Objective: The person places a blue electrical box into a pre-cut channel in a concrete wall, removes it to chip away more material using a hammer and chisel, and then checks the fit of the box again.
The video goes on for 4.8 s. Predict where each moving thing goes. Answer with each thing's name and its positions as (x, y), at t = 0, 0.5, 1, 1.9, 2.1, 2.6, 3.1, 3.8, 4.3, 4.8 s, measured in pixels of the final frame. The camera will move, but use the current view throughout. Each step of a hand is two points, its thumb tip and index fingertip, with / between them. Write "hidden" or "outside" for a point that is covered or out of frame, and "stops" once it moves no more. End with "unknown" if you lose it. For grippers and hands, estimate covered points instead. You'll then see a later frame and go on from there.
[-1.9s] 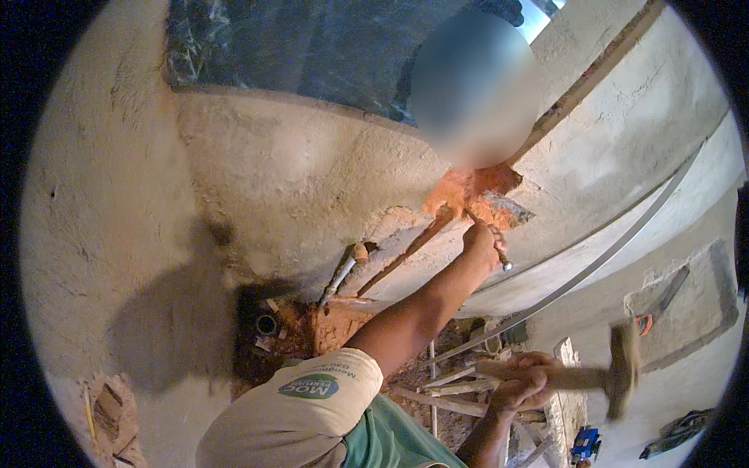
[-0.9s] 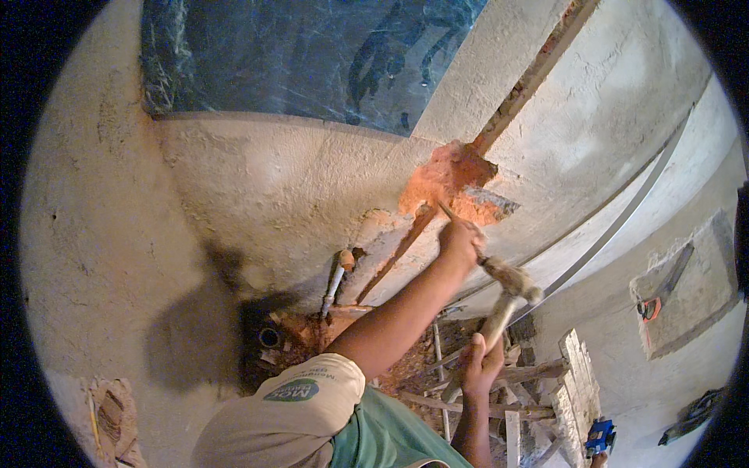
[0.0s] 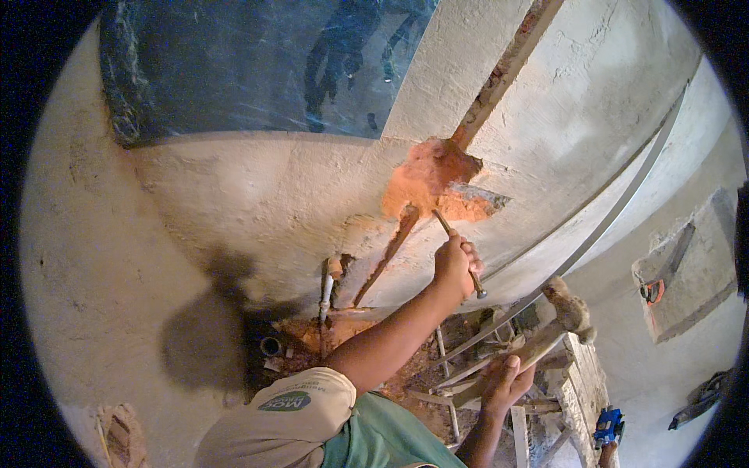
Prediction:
wooden-handled hammer: (542, 343) (504, 292) (508, 320) (558, 340) (595, 351) (574, 376) (581, 354) (554, 349) (556, 388) (507, 331)
steel chisel: (460, 252) (455, 226) (456, 229) (468, 230) (470, 229) (465, 225) (461, 233) (444, 224) (455, 223) (447, 231)
left hand: (457, 231)/(464, 242) (452, 211)/(456, 220) (450, 208)/(451, 218) (476, 223)/(477, 225) (476, 220)/(474, 220) (468, 213)/(467, 214) (462, 218)/(463, 222) (453, 212)/(456, 214) (457, 207)/(461, 211) (448, 213)/(456, 220)
right hand: (520, 357)/(516, 354) (500, 328)/(498, 329) (490, 336)/(493, 334) (541, 352)/(531, 348) (565, 359)/(552, 343) (533, 350)/(531, 329) (552, 354)/(550, 335) (509, 344)/(515, 333) (505, 360)/(511, 330) (485, 346)/(488, 336)

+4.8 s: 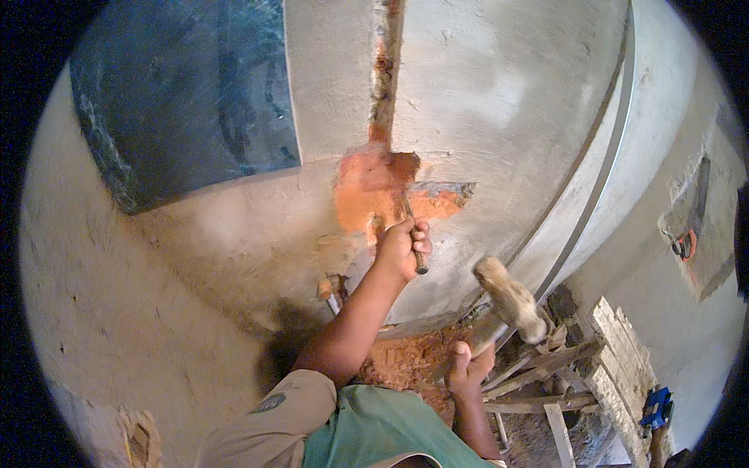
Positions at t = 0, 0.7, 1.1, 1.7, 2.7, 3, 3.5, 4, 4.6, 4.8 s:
wooden-handled hammer: (488, 326) (510, 383) (452, 323) (466, 313) (440, 314) (518, 408) (468, 342) (420, 306) (410, 356) (407, 296)
steel chisel: (413, 233) (411, 220) (403, 232) (418, 218) (417, 226) (417, 227) (402, 242) (377, 229) (391, 227) (382, 219)
left hand: (410, 215)/(419, 220) (417, 207)/(413, 210) (414, 217)/(413, 222) (421, 202)/(420, 208) (421, 212)/(422, 214) (422, 211)/(424, 213) (401, 227)/(411, 231) (383, 216)/(384, 214) (388, 211)/(384, 211) (390, 216)/(387, 215)
right hand: (461, 345)/(468, 334) (451, 362)/(455, 343) (429, 339)/(442, 336) (444, 329)/(452, 326) (430, 339)/(443, 333) (447, 363)/(455, 343) (439, 358)/(453, 345) (405, 338)/(422, 326) (400, 345)/(423, 328) (396, 332)/(411, 326)

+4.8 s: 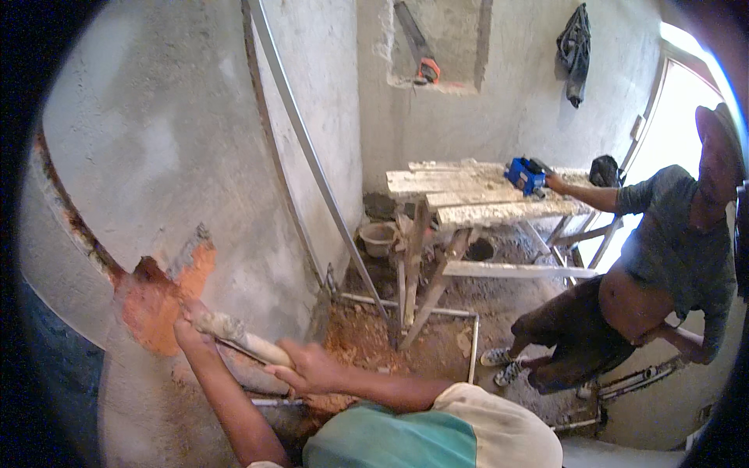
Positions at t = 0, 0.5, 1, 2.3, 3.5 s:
wooden-handled hammer: (249, 344) (275, 353) (305, 366) (359, 306) (344, 298)
steel chisel: (190, 314) (193, 311) (202, 311) (207, 297) (216, 301)
left hand: (191, 305)/(188, 307) (189, 302)/(185, 306) (192, 301)/(190, 305) (190, 290)/(198, 298) (202, 294)/(208, 294)
right hand: (273, 373)/(278, 356) (278, 376)/(279, 358) (287, 381)/(283, 358) (316, 349)/(314, 333) (326, 345)/(327, 321)

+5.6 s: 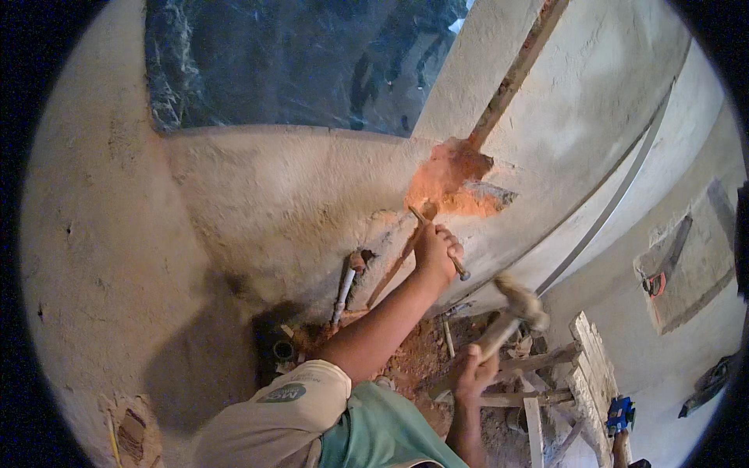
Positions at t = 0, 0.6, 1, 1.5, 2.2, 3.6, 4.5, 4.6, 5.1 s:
wooden-handled hammer: (499, 332) (607, 327) (598, 331) (589, 372) (514, 371) (506, 362) (631, 261) (631, 292) (524, 272)
steel chisel: (439, 241) (439, 222) (437, 240) (430, 243) (419, 248) (422, 247) (448, 207) stops
left hand: (430, 216)/(438, 230) (432, 199)/(436, 208) (429, 219)/(435, 228) (429, 222)/(428, 231) (422, 227)/(422, 236) (426, 227)/(425, 237) (443, 194)/(444, 192) stops
right hand: (477, 349)/(481, 342) (579, 334)/(564, 320) (568, 343)/(558, 327) (550, 375)/(553, 353) (474, 375)/(474, 366) (467, 363)/(469, 352) (578, 284)/(573, 287) (603, 300)/(584, 287) (496, 298)/(501, 296)

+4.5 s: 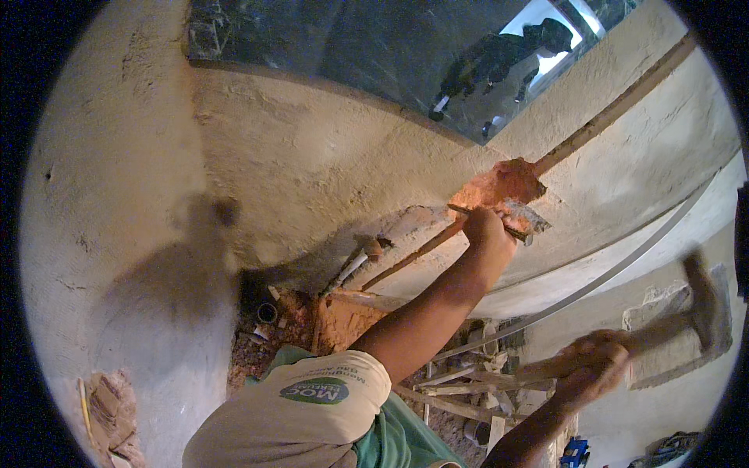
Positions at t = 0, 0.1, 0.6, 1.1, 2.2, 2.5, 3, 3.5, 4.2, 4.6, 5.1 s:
wooden-handled hammer: (650, 336) (637, 360) (551, 312) (524, 312) (535, 332) (621, 390) (579, 404) (489, 320) (497, 345) (502, 374) (529, 372)
steel chisel: (490, 222) (488, 222) (489, 223) (480, 225) (480, 234) (477, 228) (479, 232) (469, 231) (455, 254) (469, 254) (482, 253)
left hand: (488, 208)/(491, 206) (486, 208)/(488, 204) (488, 205)/(490, 206) (479, 202)/(483, 211) (479, 212)/(482, 221) (479, 210)/(481, 217) (479, 213)/(480, 220) (472, 215)/(470, 223) (464, 234)/(466, 240) (475, 230)/(482, 239) (487, 236)/(492, 247)
right hand: (602, 342)/(593, 342) (612, 359)/(599, 343) (521, 331)/(522, 328) (505, 333)/(500, 337) (512, 345)/(508, 349) (591, 384)/(575, 365) (556, 366)/(540, 353) (467, 330)/(474, 324) (475, 355)/(471, 357) (484, 381)/(476, 383) (510, 382)/(498, 379)

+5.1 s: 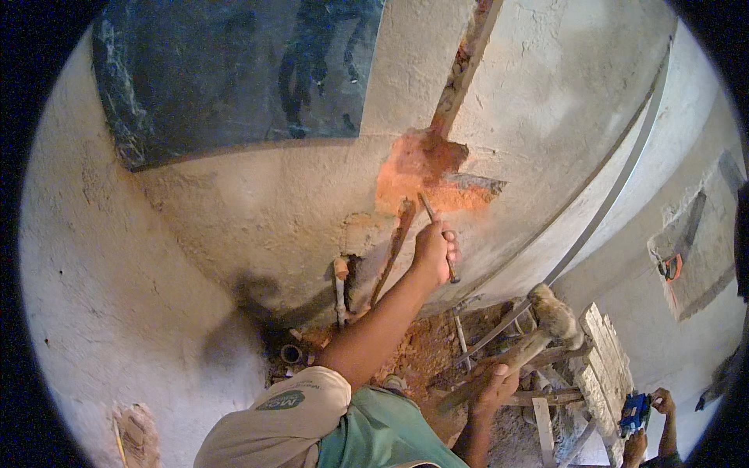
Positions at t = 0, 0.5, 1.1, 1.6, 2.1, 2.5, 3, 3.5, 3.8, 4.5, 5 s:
wooden-handled hammer: (527, 349) (543, 357) (562, 356) (608, 361) (593, 328) (513, 332) (482, 385) (446, 375) (470, 387) (525, 345) (534, 355)
steel chisel: (439, 238) (407, 226) (462, 265) (451, 224) (454, 211) (424, 260) (405, 252) (414, 245) (414, 239) (423, 240) (427, 233)
left hand: (438, 218)/(448, 227) (412, 212)/(417, 220) (462, 246)/(471, 258) (442, 204)/(448, 216) (447, 192)/(450, 197) (424, 247)/(434, 253) (412, 242)/(412, 250) (423, 239)/(422, 235) (420, 230)/(421, 234) (426, 225)/(421, 222) (430, 218)/(423, 215)
right hand: (503, 365)/(495, 364) (513, 369)/(513, 349) (534, 368)/(533, 348) (565, 371)/(556, 346) (551, 323)/(538, 315) (489, 346)/(492, 344) (429, 376)/(436, 369) (406, 358)/(419, 352) (424, 362)/(436, 352) (493, 358)/(495, 348) (484, 358)/(488, 346)

